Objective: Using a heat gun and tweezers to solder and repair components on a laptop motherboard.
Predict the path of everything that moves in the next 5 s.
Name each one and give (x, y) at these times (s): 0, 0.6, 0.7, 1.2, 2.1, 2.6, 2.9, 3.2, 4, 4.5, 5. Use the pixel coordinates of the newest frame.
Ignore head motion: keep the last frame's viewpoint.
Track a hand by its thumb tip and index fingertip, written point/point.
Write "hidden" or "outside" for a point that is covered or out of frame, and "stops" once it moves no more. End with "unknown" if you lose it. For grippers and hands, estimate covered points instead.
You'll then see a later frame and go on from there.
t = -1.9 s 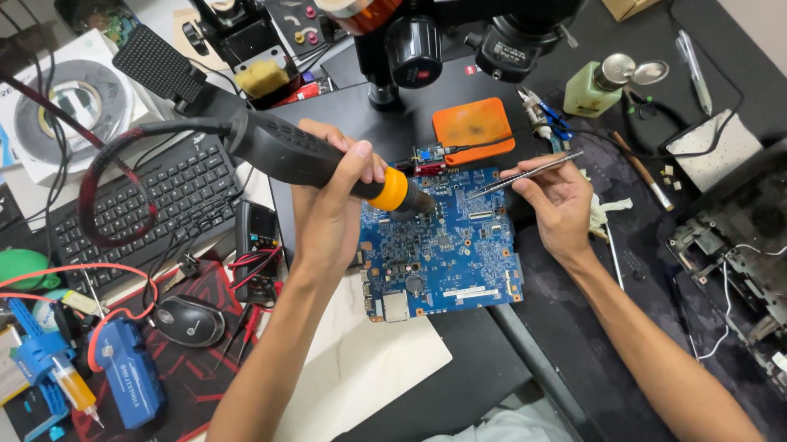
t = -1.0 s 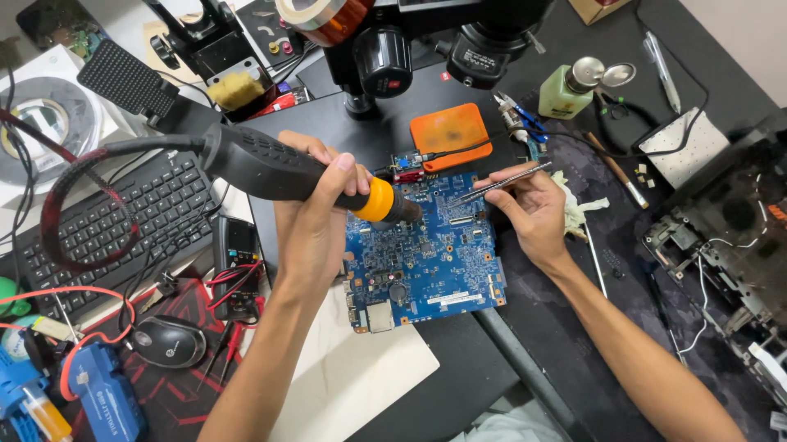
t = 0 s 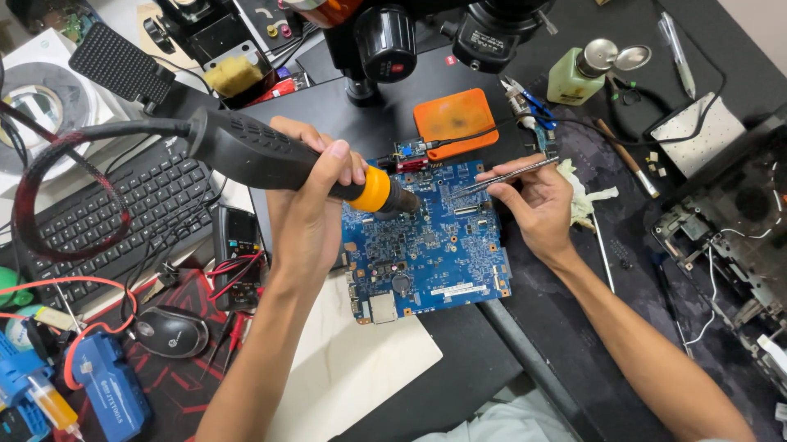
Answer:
black and orange heat gun: (288, 162) (288, 163) (288, 162) (286, 163) (286, 164) (281, 161) (279, 160) (279, 161) (276, 163) (268, 161) (265, 159)
metal tweezers: (507, 176) (496, 184) (494, 184) (489, 186) (484, 186) (485, 177) (490, 175) (486, 181) (483, 187) (471, 192) (470, 192)
left hand: (343, 149)/(316, 145) (342, 150)/(316, 147) (342, 150)/(316, 147) (341, 151)/(314, 148) (341, 150)/(314, 149) (337, 149)/(310, 147) (337, 149)/(309, 146) (337, 150)/(309, 149) (334, 150)/(306, 150) (329, 149)/(304, 154) (327, 147)/(300, 152)
right hand: (494, 186)/(500, 170) (479, 196)/(483, 179) (478, 197)/(483, 180) (474, 198)/(478, 181) (472, 197)/(475, 182) (480, 186)/(484, 169) (499, 173)/(490, 169) (500, 174)/(486, 175) (473, 197)/(480, 181) (459, 200)/(463, 185) (458, 201)/(462, 187)

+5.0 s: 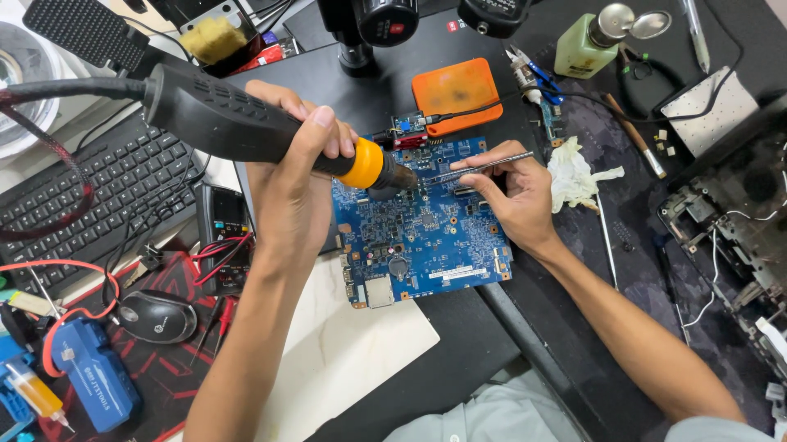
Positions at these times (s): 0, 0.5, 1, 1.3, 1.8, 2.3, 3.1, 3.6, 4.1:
black and orange heat gun: (258, 128) (268, 131) (265, 132) (262, 132) (277, 136) (279, 134) (265, 124) (254, 123) (254, 124)
metal tweezers: (480, 167) (480, 168) (479, 168) (478, 168) (507, 156) (506, 157) (494, 144) (480, 156) (478, 155)
right hand: (466, 177)/(471, 161) (466, 178)/(471, 163) (465, 179)/(470, 163) (465, 179)/(469, 163) (489, 168)/(498, 150) (488, 167)/(497, 149) (476, 157)/(485, 139) (466, 167)/(473, 152) (463, 169)/(470, 152)

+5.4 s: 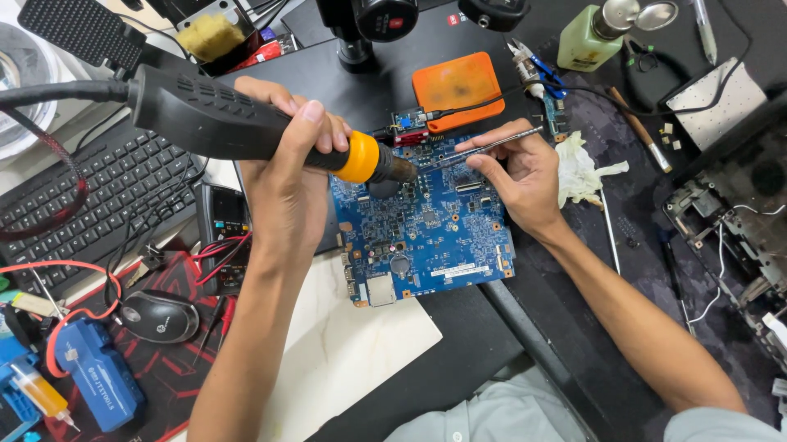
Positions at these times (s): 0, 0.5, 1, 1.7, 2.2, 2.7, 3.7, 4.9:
black and orange heat gun: (246, 125) (266, 132) (270, 134) (266, 132) (265, 132) (264, 133) (260, 132) (255, 122)
metal tweezers: (487, 146) (556, 98) (550, 94) (550, 92) (549, 92) (550, 91) (548, 93) (478, 160)
left hand: (318, 111)/(289, 119) (333, 114)/(305, 118) (336, 115)/(308, 118) (332, 114)/(305, 117) (331, 114)/(304, 117) (331, 115)/(303, 118) (328, 113)/(300, 118) (326, 109)/(298, 115)
right hand: (471, 159)/(478, 142) (530, 106)/(545, 90) (531, 102)/(543, 85) (533, 100)/(545, 86) (531, 100)/(545, 85) (532, 101)/(544, 85) (529, 102)/(542, 87) (467, 171)/(472, 158)

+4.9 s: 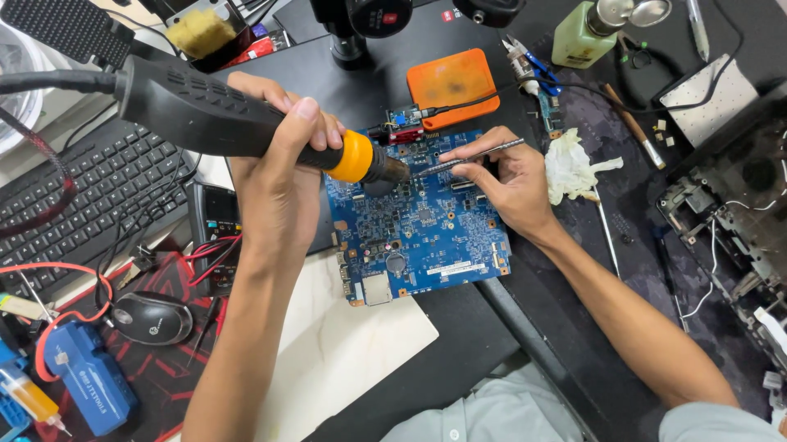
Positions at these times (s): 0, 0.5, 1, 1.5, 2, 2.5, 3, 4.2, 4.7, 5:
metal tweezers: (469, 158) (469, 155) (468, 153) (483, 143) (540, 88) (539, 90) (537, 91) (470, 158) stops
right hand: (458, 169)/(462, 156) (459, 166)/(464, 150) (457, 164)/(461, 148) (472, 152)/(479, 135) (523, 96)/(535, 83) (522, 98)/(532, 85) (522, 99)/(532, 87) (457, 168)/(463, 156) stops

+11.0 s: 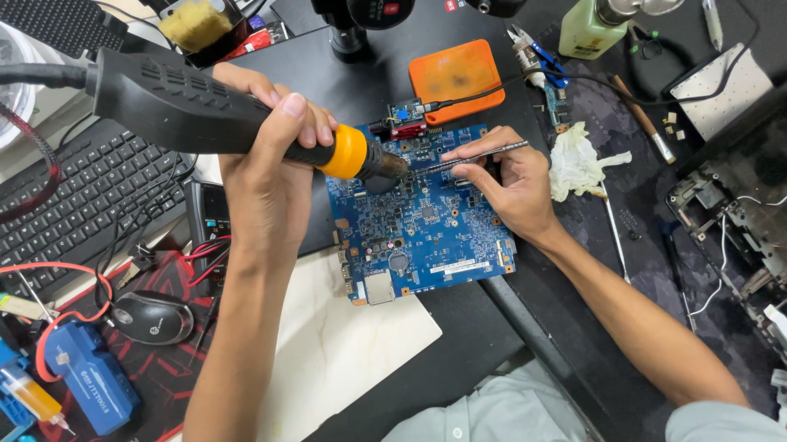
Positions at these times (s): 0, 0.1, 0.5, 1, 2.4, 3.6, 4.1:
black and orange heat gun: (221, 118) (222, 118) (216, 117) (235, 129) (306, 97) (238, 140) (210, 143)
metal tweezers: (473, 157) (474, 157) (486, 147) (547, 95) (541, 96) (539, 107) (480, 167)
left hand: (297, 103)/(271, 112) (297, 103)/(271, 112) (294, 102)/(268, 112) (309, 104)/(277, 105) (377, 92)/(342, 80) (315, 130)/(277, 119) (296, 134)/(267, 135)
right hand: (457, 170)/(463, 155) (457, 170)/(463, 155) (470, 158)/(479, 141) (526, 102)/(543, 89) (524, 104)/(538, 91) (517, 115)/(532, 102) (464, 176)/(472, 164)

